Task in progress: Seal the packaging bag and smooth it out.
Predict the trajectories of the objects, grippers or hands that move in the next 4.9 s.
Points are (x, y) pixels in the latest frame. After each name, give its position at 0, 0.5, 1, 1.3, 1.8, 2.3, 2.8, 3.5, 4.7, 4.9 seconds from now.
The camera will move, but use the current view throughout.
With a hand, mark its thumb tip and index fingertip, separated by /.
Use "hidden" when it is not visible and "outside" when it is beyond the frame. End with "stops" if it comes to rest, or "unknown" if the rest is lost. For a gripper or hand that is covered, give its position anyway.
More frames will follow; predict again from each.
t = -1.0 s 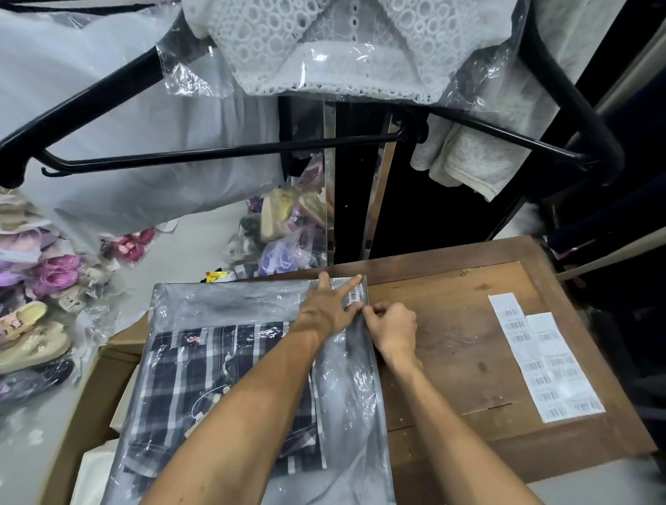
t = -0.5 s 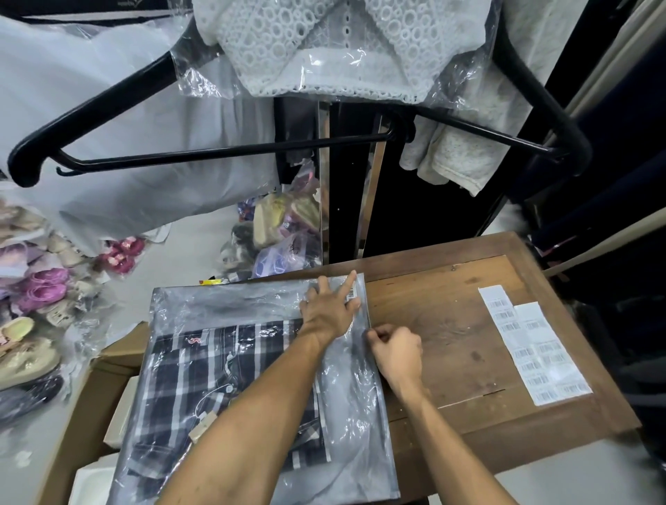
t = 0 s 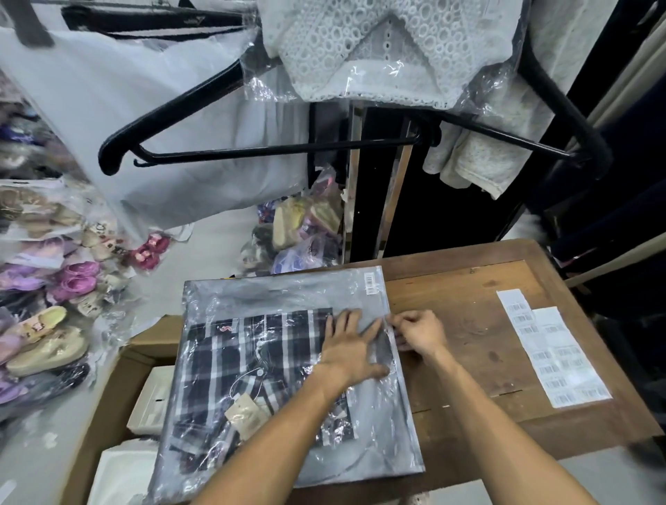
plaid shirt in clear plastic bag: (286, 373) (289, 374) (292, 378) (298, 382) (305, 384) (316, 385) (329, 371) (320, 367) (410, 404) (418, 405)
left hand: (387, 369)/(380, 316) (392, 384)/(381, 310) (393, 386)/(382, 311) (408, 395)/(396, 334) (413, 461)/(399, 378) (431, 448)/(408, 365) (440, 419)/(424, 354) (370, 322)/(370, 302) (388, 357)/(364, 330) (393, 371)/(367, 343)
right hand: (391, 319)/(388, 325) (394, 338)/(396, 341) (404, 379)/(406, 383) (410, 380)/(407, 383) (414, 391)/(414, 398) (440, 423)/(439, 428) (449, 432)/(456, 430) (386, 373)/(399, 347) (410, 347)/(405, 308) (424, 353)/(416, 321)

